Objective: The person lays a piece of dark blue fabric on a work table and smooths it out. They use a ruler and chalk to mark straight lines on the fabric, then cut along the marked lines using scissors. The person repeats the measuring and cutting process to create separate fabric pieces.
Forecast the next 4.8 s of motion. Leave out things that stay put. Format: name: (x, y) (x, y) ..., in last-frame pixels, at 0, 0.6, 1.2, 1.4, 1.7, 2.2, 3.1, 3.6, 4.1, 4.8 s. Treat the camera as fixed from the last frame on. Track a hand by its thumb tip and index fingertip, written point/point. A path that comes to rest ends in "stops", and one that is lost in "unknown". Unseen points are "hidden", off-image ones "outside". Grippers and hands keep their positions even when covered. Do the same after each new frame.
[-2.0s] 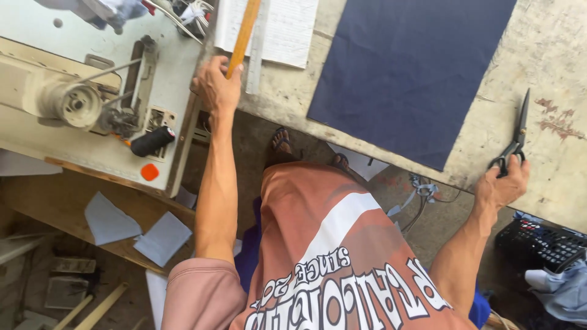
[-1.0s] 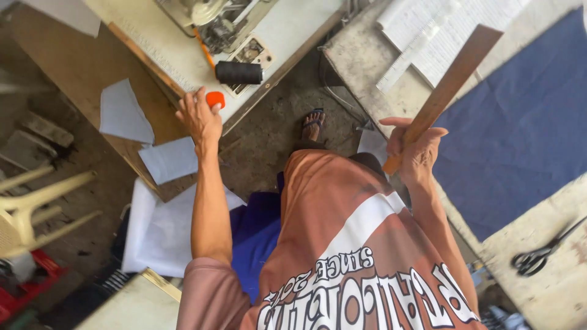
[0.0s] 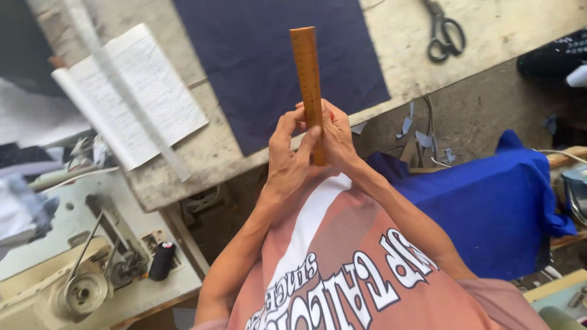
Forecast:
orange wooden ruler: (310, 92) (318, 72) (326, 75) (324, 75) (322, 73) (322, 71) (318, 59) (293, 9) stops
orange-red tailor's chalk: (286, 185) (465, 56) (426, 55) (409, 64) (388, 56) (376, 57) (431, 15) (408, 34) (415, 25) outside
left hand: (315, 124)/(312, 110) (333, 67)/(336, 56) (339, 70)/(341, 58) (337, 70)/(340, 58) (335, 69)/(339, 56) (334, 68)/(337, 56) (328, 58)/(333, 41) (307, 2)/outside stops
right hand: (316, 100)/(299, 107) (457, 53)/(456, 51) (420, 57)/(418, 62) (405, 66)/(410, 74) (382, 59)/(394, 72) (371, 61)/(384, 71) (424, 18)/(434, 35) (404, 38)/(411, 29) (415, 19)/(413, 31) outside/(379, 5)

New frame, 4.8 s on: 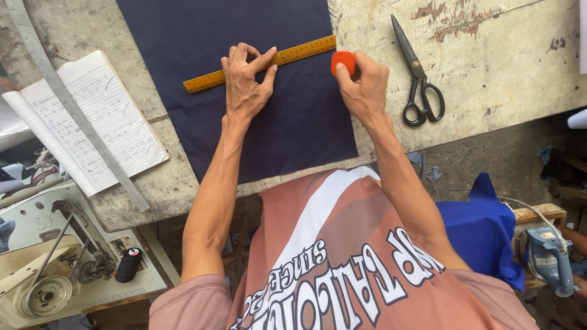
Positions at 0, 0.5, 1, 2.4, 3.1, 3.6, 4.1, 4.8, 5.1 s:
orange wooden ruler: (260, 63) (260, 62) (259, 62) (292, 88) (92, 130) (96, 141) stops
orange-red tailor's chalk: (343, 63) (321, 56) (317, 50) (340, 155) (161, 169) (246, 118) (331, 138) (259, 133) (266, 136)
metal L-square ruler: hidden hidden hidden hidden hidden hidden hidden (228, 72) (226, 90)
left hand: (273, 65)/(277, 51) (270, 63)/(277, 48) (269, 61)/(276, 47) (283, 87)/(277, 74) (36, 130)/(16, 122) unknown
right hand: (342, 63)/(348, 78) (325, 55)/(335, 64) (318, 50)/(328, 60) (316, 160)/(320, 157) (147, 185)/(154, 173) (227, 112)/(231, 104) (319, 123)/(319, 118) (245, 106)/(249, 77) (229, 131)/(226, 132)

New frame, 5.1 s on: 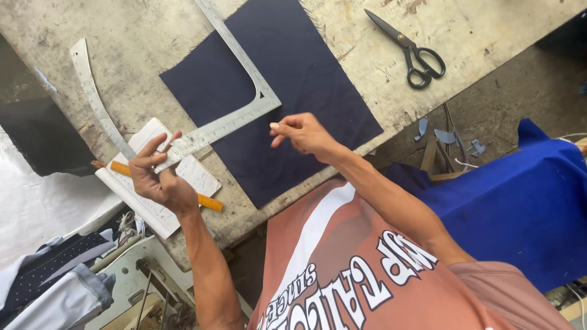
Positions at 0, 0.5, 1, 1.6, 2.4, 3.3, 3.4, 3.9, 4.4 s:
metal L-square ruler: (262, 90) (286, 92) (349, 134) (356, 134) stops
left hand: (162, 156)/(168, 161) (178, 184)/(172, 186) (277, 207)/(266, 182) (295, 202)/(289, 191) (292, 196)/(284, 185) (293, 192)/(283, 185) stops
right hand: (271, 126)/(269, 131) (297, 109)/(294, 110) (356, 158)/(353, 162) (368, 151)/(366, 159) (369, 146)/(367, 158) (367, 144)/(365, 157) (367, 144)/(365, 157) stops

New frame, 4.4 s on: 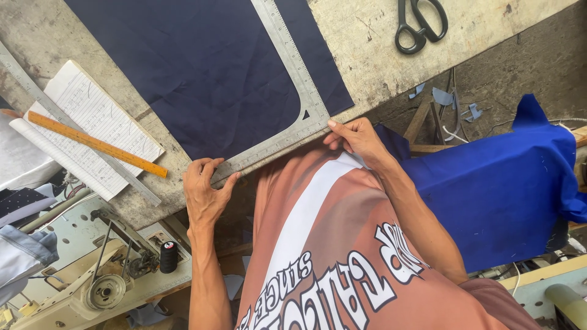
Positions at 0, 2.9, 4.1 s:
metal L-square ruler: (313, 107) (314, 107) (296, 109)
left hand: (237, 171)/(223, 161) (300, 73)/outside (282, 157)/(264, 145)

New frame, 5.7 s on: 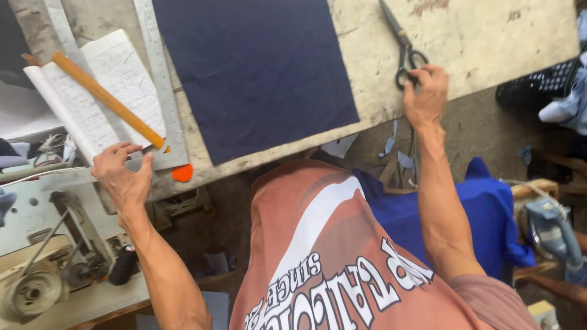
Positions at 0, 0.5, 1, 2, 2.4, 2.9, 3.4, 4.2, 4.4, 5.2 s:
black tailor's scissors: (405, 42) (407, 69) (360, 166) (348, 145) (348, 146) (346, 140) (343, 132) (341, 118) (337, 113) (332, 97)
left hand: (152, 152)/(144, 147) (319, 95)/(307, 70) (314, 97)/(302, 70) (317, 90)/(305, 65) stops
right hand: (410, 81)/(414, 70) (413, 105)/(414, 70) (372, 191)/(366, 169) (349, 168)/(353, 148) (350, 171)/(354, 152) (346, 162)/(350, 143) (343, 154)/(348, 134) (342, 139)/(345, 120) (338, 135)/(342, 117) (333, 117)/(338, 99)

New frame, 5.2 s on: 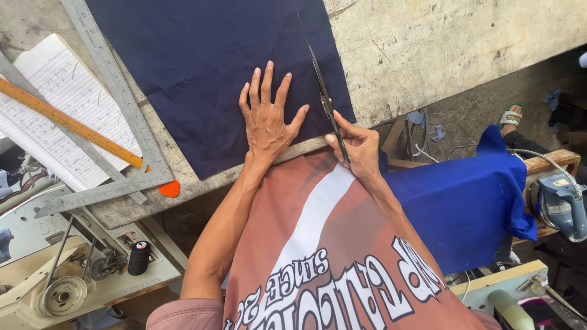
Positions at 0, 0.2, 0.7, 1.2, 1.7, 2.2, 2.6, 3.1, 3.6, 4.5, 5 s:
black tailor's scissors: (327, 104) (325, 96) (323, 85) (320, 73) (315, 56) (311, 43) (308, 34) (302, 23) (296, 6) outside outside
right hand: (328, 137)/(334, 112) (326, 132)/(332, 107) (322, 121)/(329, 96) (320, 108)/(327, 82) (315, 93)/(322, 67) (311, 79)/(318, 54) (307, 70)/(313, 47) (302, 57)/(307, 34) (296, 42)/(302, 17) (286, 5)/outside outside

